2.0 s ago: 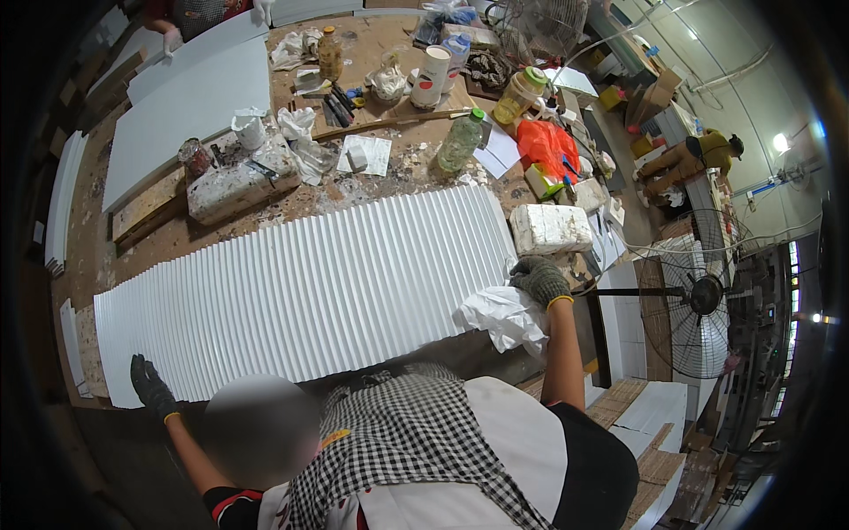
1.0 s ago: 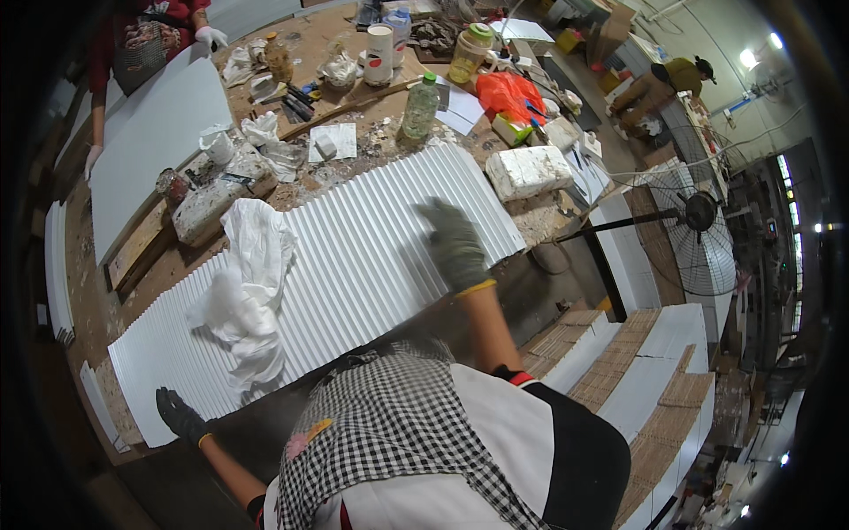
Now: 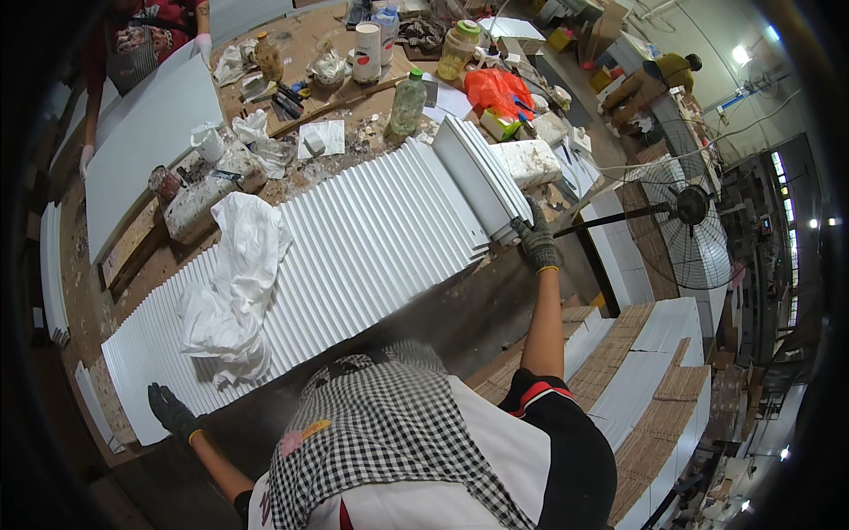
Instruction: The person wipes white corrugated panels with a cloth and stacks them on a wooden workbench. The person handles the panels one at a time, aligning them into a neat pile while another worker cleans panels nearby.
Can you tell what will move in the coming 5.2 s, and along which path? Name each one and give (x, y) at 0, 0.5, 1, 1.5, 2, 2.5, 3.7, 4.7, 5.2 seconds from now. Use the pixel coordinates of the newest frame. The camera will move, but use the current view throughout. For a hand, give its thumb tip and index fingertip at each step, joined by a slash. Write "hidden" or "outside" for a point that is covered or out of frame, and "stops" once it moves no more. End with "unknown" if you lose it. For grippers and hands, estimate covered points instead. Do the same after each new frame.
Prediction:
white wiping cloth: (236, 285) (236, 285) (236, 285) (236, 285) (241, 295) (315, 307) (541, 167) stops
long stack of white panels: (318, 268) (322, 268) (311, 269) (297, 283) (231, 315) (268, 297) (306, 257) (331, 235) (331, 238)
left hand: (162, 389)/(152, 386) (160, 389)/(152, 385) (162, 389)/(152, 386) (148, 401)/(141, 402) (134, 395)/(127, 408) (120, 391)/(130, 412) (139, 382)/(140, 402) (151, 367)/(150, 389) (158, 353)/(154, 375)
right hand: (513, 223)/(526, 199) (504, 221)/(542, 204) (510, 210)/(537, 200) (502, 226)/(535, 210) (265, 313)/(247, 259) (351, 304)/(349, 283) (485, 151)/(505, 141) (459, 189)/(480, 161) (457, 183)/(480, 161)

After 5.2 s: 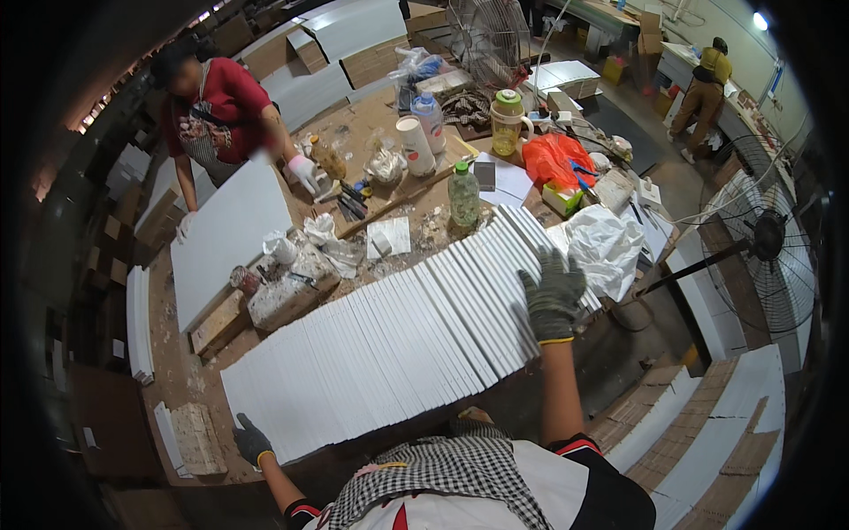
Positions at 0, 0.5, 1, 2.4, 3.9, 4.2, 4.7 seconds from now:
long stack of white panels: (391, 344) (365, 358) (314, 386) (278, 402) (288, 392) (277, 405) (270, 417)
stained white foam block: (196, 437) (196, 437) (196, 437) (203, 436) (213, 452) stops
left hand: (239, 415)/(234, 430) (265, 410)/(242, 404) (270, 419)/(248, 402) (193, 438)/(188, 426) (229, 372)/(233, 345) (241, 376)/(255, 358) (250, 374)/(257, 362)
right hand: (513, 280)/(536, 252) (496, 321)/(511, 302) (428, 485)/(431, 480) (280, 484)/(286, 478) (293, 450)/(325, 455) (284, 454)/(318, 453) (260, 464)/(293, 460)

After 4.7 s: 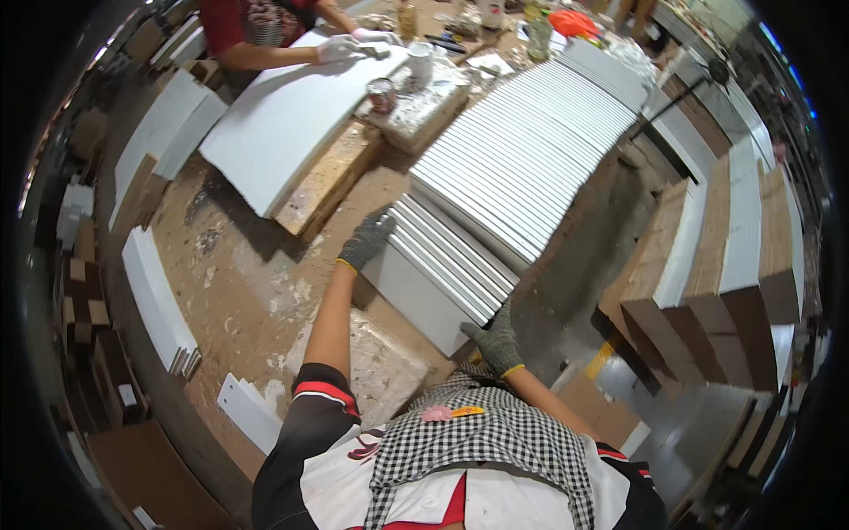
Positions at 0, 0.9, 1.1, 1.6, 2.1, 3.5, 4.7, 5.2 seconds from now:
small bundle of white panels: (440, 272) (415, 263) (415, 261) (414, 253) (410, 249) (411, 246) (412, 249) (405, 243)
left hand: (387, 226)/(389, 210) (345, 206)/(349, 201) (350, 202)/(352, 201) (350, 198)/(355, 193) (343, 195)/(351, 192) (340, 192)/(346, 186) (345, 195)/(354, 194) (345, 201)/(346, 192)
right hand: (462, 326)/(501, 289) (438, 327)/(488, 292) stops

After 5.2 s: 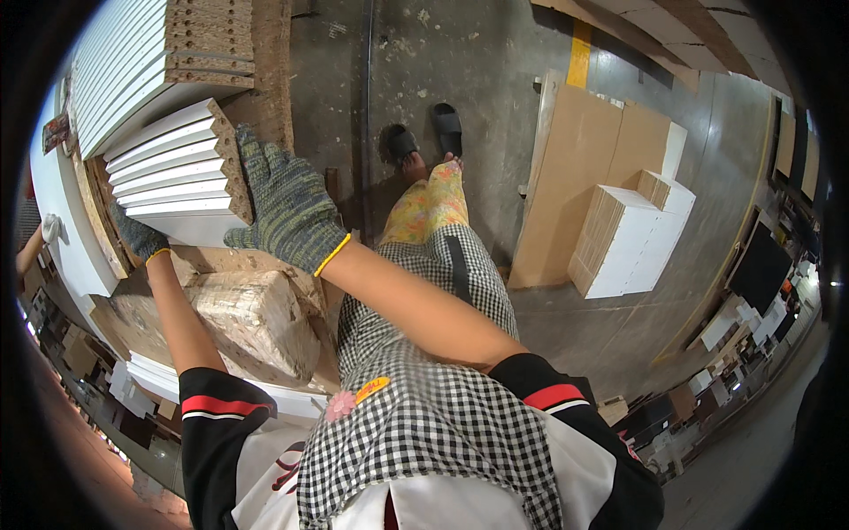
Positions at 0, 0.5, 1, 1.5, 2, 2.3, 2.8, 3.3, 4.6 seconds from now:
small bundle of white panels: (172, 172) (170, 168) (173, 170) (179, 178) (207, 178) (209, 167) (217, 188) (234, 180) (210, 206)
left hand: (130, 196)/(128, 185) (133, 193)/(131, 182) (121, 198)/(125, 180) (130, 208)/(136, 192) (144, 206)/(151, 191) (152, 194)/(151, 179) (163, 214)/(161, 194) (155, 185)/(160, 171) (147, 172)/(138, 139)
right hand: (231, 245)/(254, 131) (231, 242)/(249, 132) (233, 241)/(256, 129) (245, 242)/(259, 128) (259, 238)/(277, 135) (267, 226)/(294, 125) (292, 239)/(308, 153) (240, 104)/(284, 19) (244, 109)/(265, 13)

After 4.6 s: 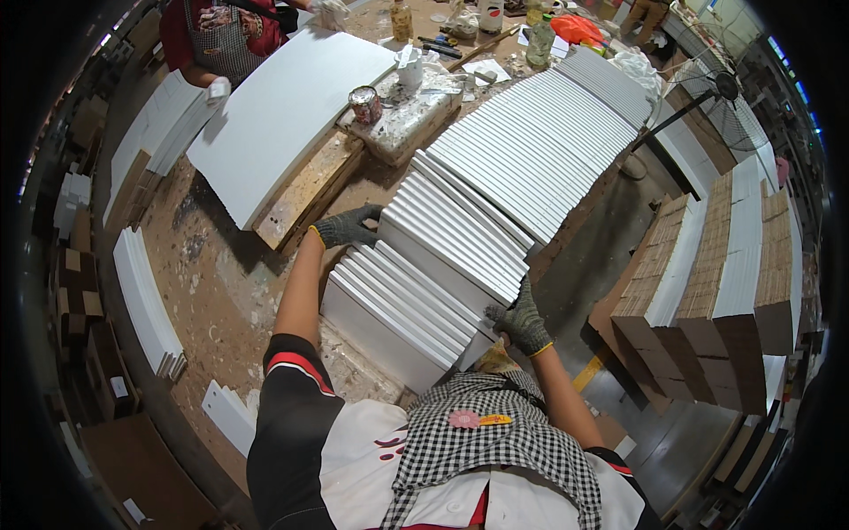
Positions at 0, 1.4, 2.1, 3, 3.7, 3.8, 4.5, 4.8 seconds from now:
long stack of white panels: (544, 146) (544, 146) (544, 146) (534, 164) (565, 130) (567, 119) stops
small bundle of white panels: (458, 236) (430, 270) (453, 257) stops
small bundle of white panels: hidden hidden hidden (477, 195) (486, 199) (488, 194) (482, 215) (479, 211)
left hand: (377, 241)/(386, 210) (363, 210)/(370, 228) (402, 177)/(407, 167) (397, 148)/(417, 133) (453, 131)/(437, 142) (445, 138)/(432, 147) (402, 187)/(410, 180) (405, 166)/(411, 161)
right hand: (482, 310)/(515, 268) (473, 308)/(480, 304) (526, 266)/(545, 254) (506, 242)/(559, 214) (520, 223)/(557, 225) (516, 229)/(552, 230) (518, 261)/(537, 259) (532, 255)/(553, 246)

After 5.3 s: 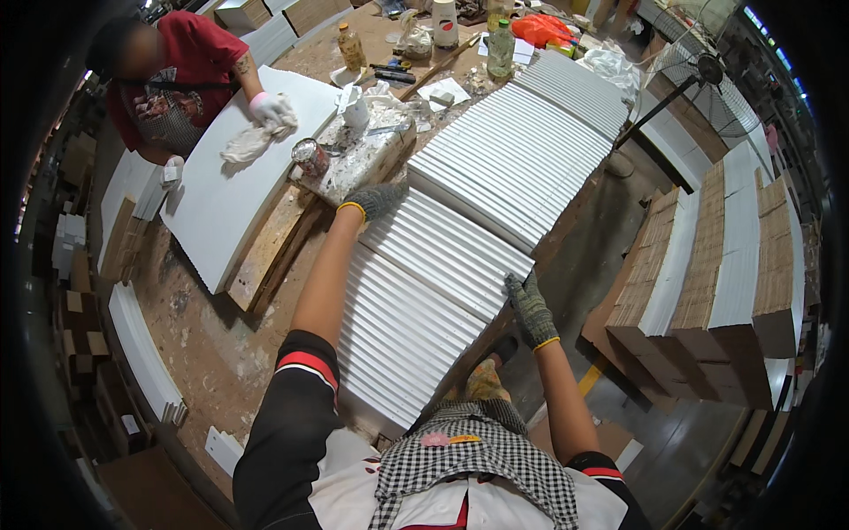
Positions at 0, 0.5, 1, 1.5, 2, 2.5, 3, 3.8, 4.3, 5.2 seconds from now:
long stack of white panels: (520, 152) (520, 152) (520, 152) (520, 152) (520, 152) (567, 106) stops
small bundle of white panels: (444, 254) (456, 249) (578, 186) (578, 186) (578, 186) (578, 186) (578, 186) hidden hidden hidden
left hand: (396, 190)/(400, 184) (421, 177)/(411, 171) (425, 151)/(415, 164) (437, 132)/(424, 142) (446, 127)/(439, 132) (462, 120)/(461, 119) (424, 152)/(433, 140) (441, 139)/(443, 142) (427, 164)/(428, 152) (389, 198)/(391, 186)
right hand: (508, 273)/(537, 258) (522, 258)/(538, 241) (542, 270)/(535, 242) (532, 209)/(554, 212) (546, 213)/(550, 194) (553, 188)/(577, 170) (572, 220)/(571, 212) (536, 201)/(554, 197) (540, 232)/(542, 206) (500, 258)/(523, 249)

